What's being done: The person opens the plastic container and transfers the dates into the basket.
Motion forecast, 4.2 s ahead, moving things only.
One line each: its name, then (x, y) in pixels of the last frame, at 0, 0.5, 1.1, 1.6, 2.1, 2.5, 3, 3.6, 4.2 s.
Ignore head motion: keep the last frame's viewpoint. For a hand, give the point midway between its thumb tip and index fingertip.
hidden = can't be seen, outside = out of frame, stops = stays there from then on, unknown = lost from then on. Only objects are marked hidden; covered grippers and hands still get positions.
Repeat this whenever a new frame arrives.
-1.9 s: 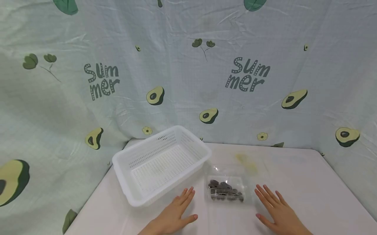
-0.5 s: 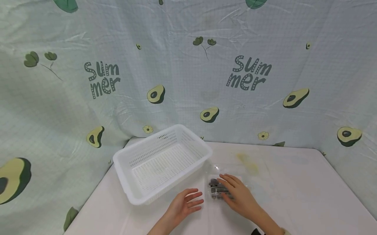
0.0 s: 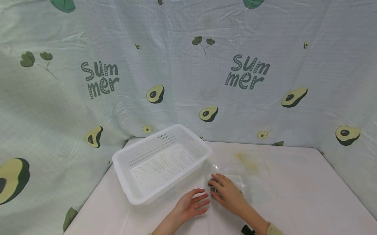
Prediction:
left hand: (200, 190) (203, 191) (205, 191) (204, 190) (205, 190) (206, 190) (205, 190) (206, 185) (205, 184)
right hand: (206, 188) (204, 193) (205, 191) (206, 192) (206, 189) (207, 190) (224, 193) (243, 190) (249, 193)

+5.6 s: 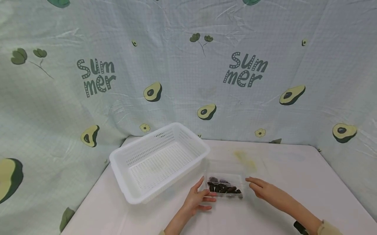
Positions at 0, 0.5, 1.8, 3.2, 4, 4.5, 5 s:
clear plastic clamshell container: (226, 180) (228, 178) (232, 176) stops
left hand: (203, 183) (205, 184) (210, 183) (221, 180) stops
right hand: (246, 189) (250, 159) (240, 177) (239, 180) (246, 184) (247, 182) (253, 178)

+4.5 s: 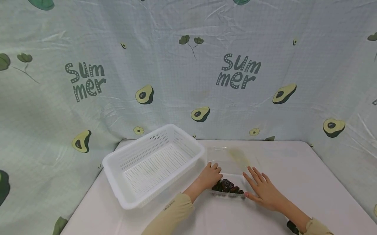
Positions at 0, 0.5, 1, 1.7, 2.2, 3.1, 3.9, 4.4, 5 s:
left hand: (217, 178) (217, 178) (215, 175) (218, 175) (210, 164) (169, 144) (163, 147) (162, 147) (169, 147)
right hand: (241, 182) (247, 178) stops

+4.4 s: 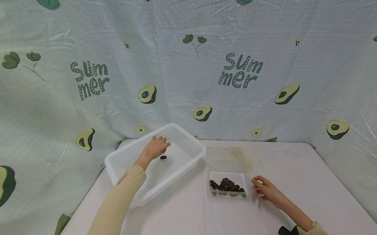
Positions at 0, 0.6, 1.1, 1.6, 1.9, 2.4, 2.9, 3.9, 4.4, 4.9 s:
left hand: (164, 147) (171, 146) (190, 148) (208, 157) (219, 167) (226, 178) (227, 180) (231, 179) (230, 179) (228, 176)

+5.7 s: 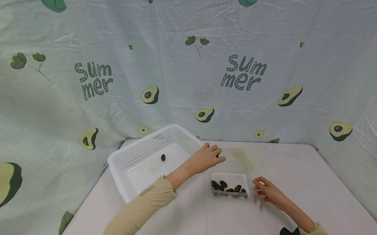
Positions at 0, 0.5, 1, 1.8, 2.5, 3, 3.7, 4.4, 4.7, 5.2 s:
left hand: (217, 160) (195, 150) (172, 143) (159, 146) (158, 148) (160, 148) (182, 151) (214, 176) (221, 182) (224, 185)

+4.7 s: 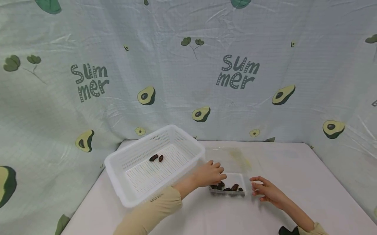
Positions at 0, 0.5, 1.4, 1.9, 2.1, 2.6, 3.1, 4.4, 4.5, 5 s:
dark brown date: (221, 184) hidden hidden hidden hidden (221, 170) (208, 154) hidden hidden hidden
left hand: (219, 180) (222, 182) (224, 185) (227, 182) (227, 180) (221, 172) (207, 160) (155, 141) (155, 142) (152, 145)

